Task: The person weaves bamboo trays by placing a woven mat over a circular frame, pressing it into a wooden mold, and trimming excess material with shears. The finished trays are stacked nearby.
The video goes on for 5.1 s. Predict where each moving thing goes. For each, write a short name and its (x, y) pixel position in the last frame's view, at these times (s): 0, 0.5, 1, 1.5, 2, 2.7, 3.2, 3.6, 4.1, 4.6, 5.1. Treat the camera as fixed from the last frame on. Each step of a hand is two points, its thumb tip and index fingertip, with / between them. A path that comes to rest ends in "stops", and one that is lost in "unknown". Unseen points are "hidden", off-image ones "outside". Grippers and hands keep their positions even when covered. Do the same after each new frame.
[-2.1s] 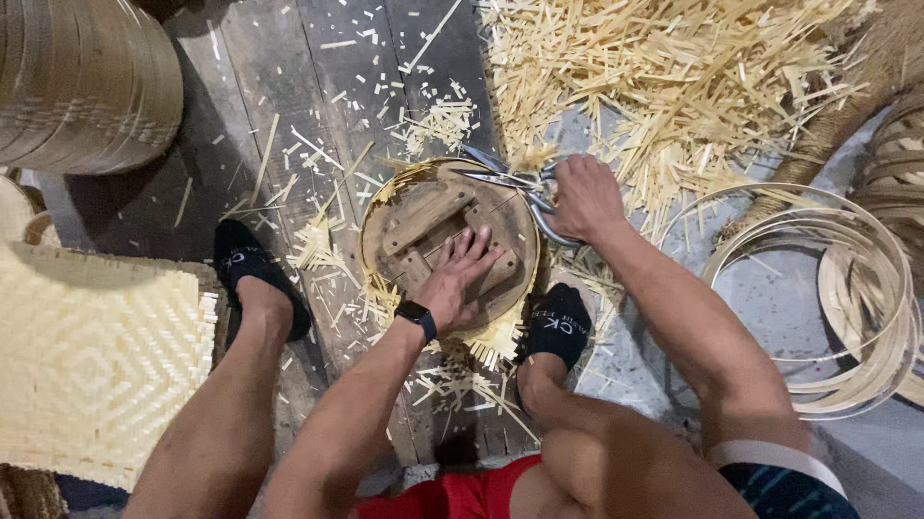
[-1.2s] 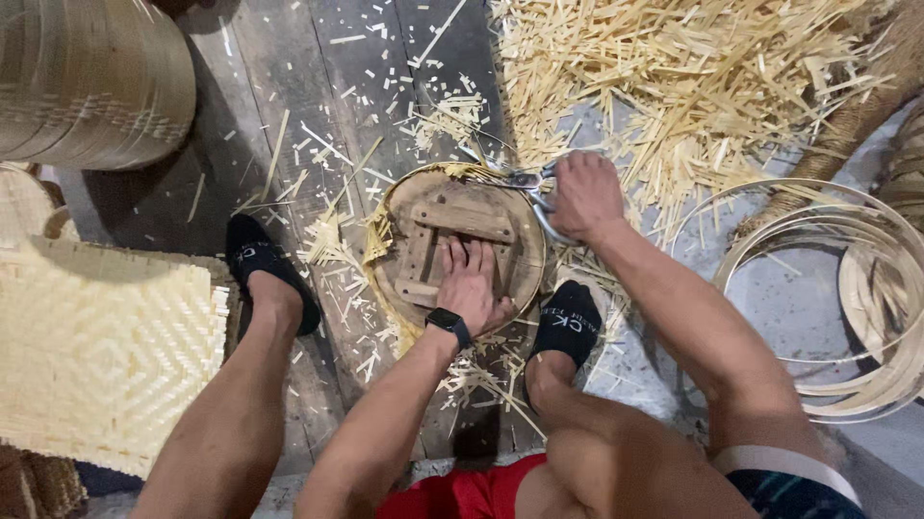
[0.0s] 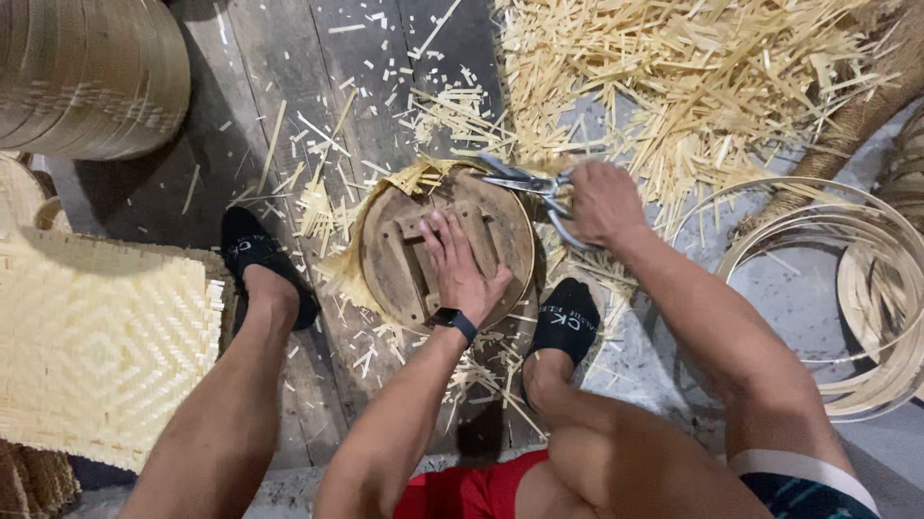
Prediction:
metal shears: (546, 187) (519, 183) (508, 177) (517, 180) (546, 184) (515, 173) (506, 179) (657, 140) (647, 147) stops
round wooden mold: (445, 248) (444, 249) (443, 250) (445, 247) (447, 243) (452, 247) (449, 255) (449, 256) (457, 266) (449, 256) (466, 222)
round woven bamboo tray: (443, 251) (443, 252) (443, 252) (445, 247) (447, 243) (452, 249) (449, 257) (449, 258) (457, 267) (449, 256) (466, 222)
left hand: (502, 268)/(449, 214) (492, 290)/(461, 221) (472, 306)/(475, 234) (501, 246)/(449, 217) (494, 280)/(463, 224) (463, 308)/(476, 244) (442, 320)/(477, 265) (450, 228)/(440, 235) (480, 181)/(470, 181) (378, 214)/(375, 215) (432, 303)/(428, 299)
right hand: (555, 207)/(578, 187) (541, 202)/(566, 186) (547, 197)/(555, 168) (545, 198)/(559, 188) (561, 215)/(590, 198) (540, 189)/(568, 183) (544, 192)/(566, 194) (615, 179)/(676, 165) (515, 248)/(524, 253) (524, 267)/(529, 259) (543, 249)/(545, 250)

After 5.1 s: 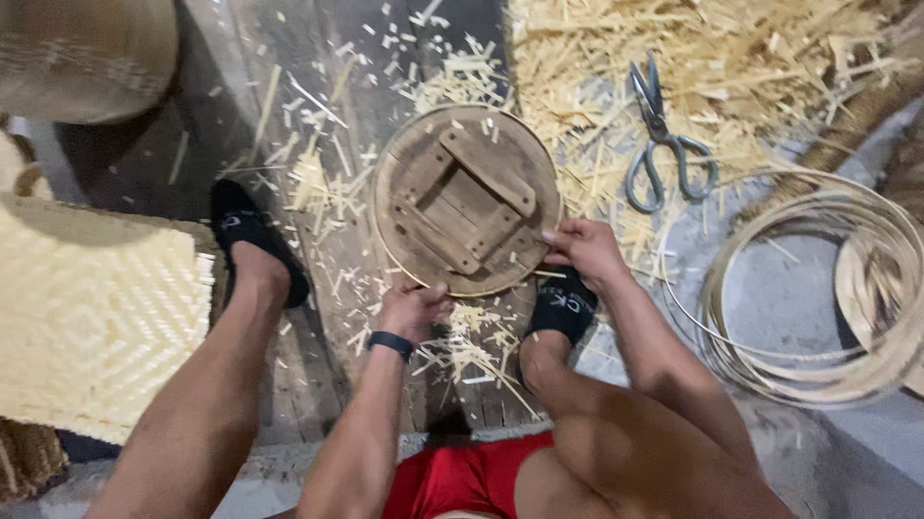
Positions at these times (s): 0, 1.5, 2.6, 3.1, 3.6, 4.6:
round wooden mold: (466, 200) (495, 208) (448, 183) stops
round woven bamboo tray: (466, 200) (381, 167) hidden hidden hidden hidden
square woven bamboo mat: (90, 317) (90, 317) (90, 317) (90, 317) (90, 317) (48, 270)
left hand: (430, 282)/(425, 279) (244, 99)/(250, 149) unknown
right hand: (544, 230)/(546, 231) (541, 210)/(502, 205) (550, 250)/(553, 255) (548, 245)/(554, 250) (550, 243)/(559, 257) (553, 239)/(556, 248)

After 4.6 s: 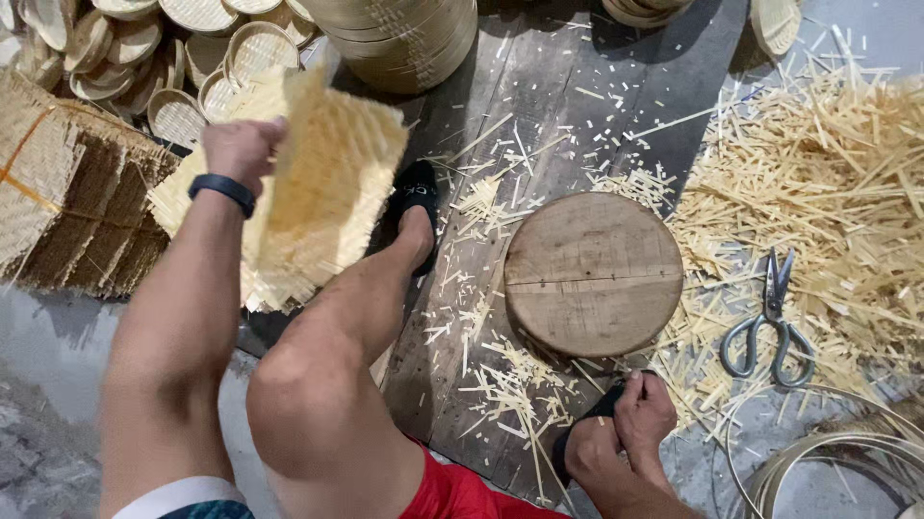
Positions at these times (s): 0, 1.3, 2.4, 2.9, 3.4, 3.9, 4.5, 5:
square woven bamboo mat: (306, 176) (593, 286) (564, 281) (559, 281) (594, 291) stops
thin bamboo hoop: (834, 469) (834, 469) (834, 469) outside outside outside (674, 424) (678, 293)
left hand: (283, 117)/(279, 130) (514, 264)/(499, 253) (549, 353)/(580, 303) (544, 377)/(551, 298) (880, 413)/(826, 365) (594, 223)/(570, 314) (509, 203)/(517, 232) (503, 191)/(520, 215)
right hand: (636, 371)/(633, 381) (577, 335)/(594, 297) (610, 354)/(631, 327) outside (782, 495)/(817, 471) (568, 341)/(627, 337) (833, 349)/(766, 319) (771, 325)/(773, 301)

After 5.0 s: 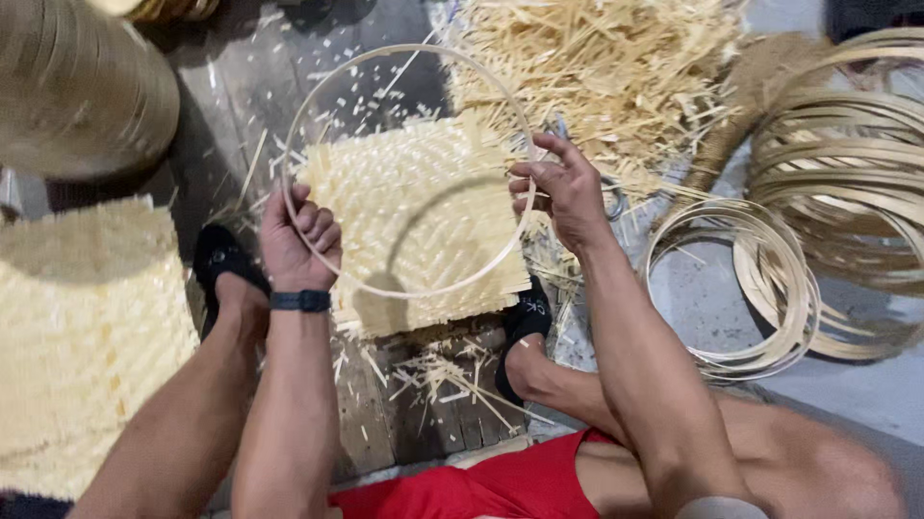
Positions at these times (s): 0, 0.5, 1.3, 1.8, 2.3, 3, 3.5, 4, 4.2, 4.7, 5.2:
square woven bamboo mat: (414, 225) (414, 225) (414, 225) (414, 225) (425, 219) (438, 228) (434, 240) (433, 243) (427, 244) (432, 245) (423, 217)
thin bamboo hoop: (409, 170) (418, 216) (429, 218) (431, 220) (432, 222) (439, 235) (436, 241) (435, 245) (431, 242) (433, 243) (423, 217)
left hand: (267, 182)/(297, 194) (339, 238)/(328, 228) (356, 242)/(347, 241) (357, 250)/(346, 249) (409, 143)/(404, 137) (413, 138)/(416, 130) (418, 140)/(411, 163) (415, 138)/(408, 163) (345, 144)/(340, 138) (345, 175)/(360, 201) (303, 223)/(307, 235)
right hand: (534, 159)/(530, 141) (496, 194)/(493, 165) (502, 199)/(506, 188) (506, 201)/(507, 191) (457, 311)/(413, 259) (410, 305)/(405, 257) (453, 145)/(452, 156) (450, 131)/(460, 150) (359, 158)/(382, 170) (371, 147)/(383, 131) (570, 224)/(581, 218)

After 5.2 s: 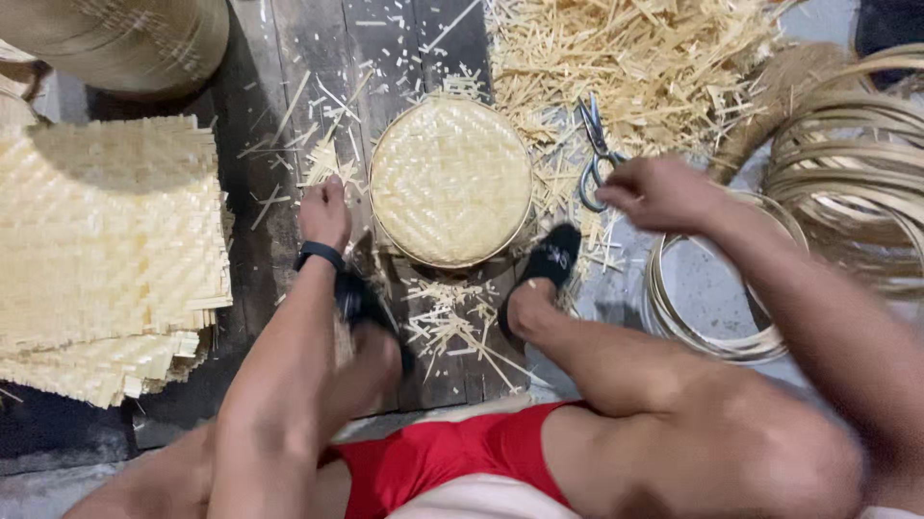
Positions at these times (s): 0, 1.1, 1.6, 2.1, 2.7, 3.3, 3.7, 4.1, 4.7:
metal shears: (599, 151) (599, 151) (599, 151) (597, 177) (536, 197) (543, 183) (528, 177) (530, 182) (502, 169)
round wooden mold: hidden (452, 201) (446, 213) (444, 213) (446, 204) (445, 205) (441, 212) (439, 216) (437, 223)
square woven bamboo mat: (450, 182) (452, 204) (446, 216) (444, 214) (444, 204) (444, 208) (441, 215) (438, 216) (436, 223)
thin bamboo hoop: (450, 182) (452, 203) (446, 214) (444, 214) (446, 205) (445, 207) (441, 214) (439, 216) (436, 223)
left hand: (337, 171)/(337, 186) (403, 201)/(362, 194) (426, 241)/(407, 193) (497, 214)/(447, 169) (490, 224)/(466, 173) (482, 249)/(480, 186) (464, 263)/(484, 209) (487, 240)/(445, 198) (478, 260)/(453, 208)
right hand: (597, 195)/(606, 194) (498, 189)/(508, 175) (461, 217)/(460, 174) (590, 221)/(615, 192) (547, 221)/(568, 217) (542, 195)/(558, 185) (533, 199)/(564, 199) (542, 198)/(565, 195) (524, 189)/(544, 186)

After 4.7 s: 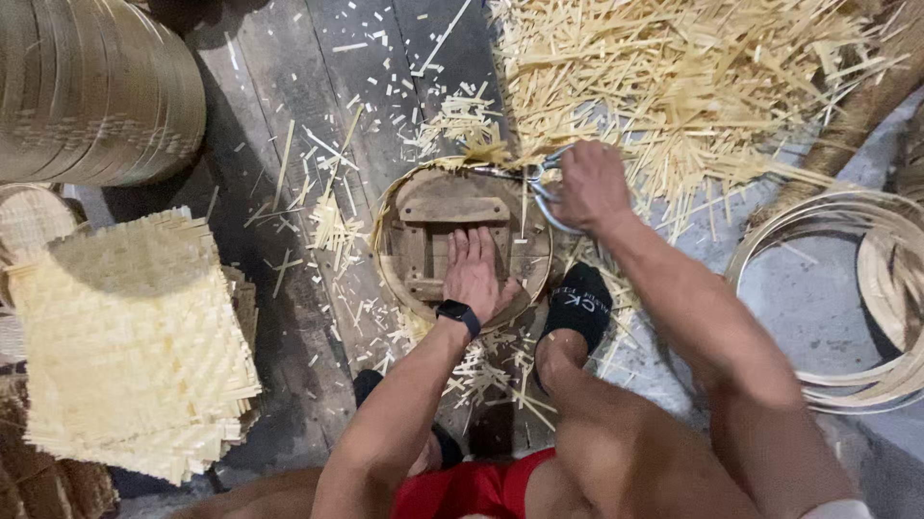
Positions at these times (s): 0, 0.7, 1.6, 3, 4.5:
metal shears: (531, 176) (558, 194) (555, 187) (544, 194) (529, 186)
left hand: (514, 284)/(479, 227) (499, 248)/(426, 220) (505, 288)/(476, 216) (515, 270)/(467, 229) (465, 334)/(483, 273)
right hand: (563, 193)/(587, 186) (575, 207)/(592, 189) (571, 198)/(591, 186) (556, 219)/(585, 189) (570, 204)/(580, 200)

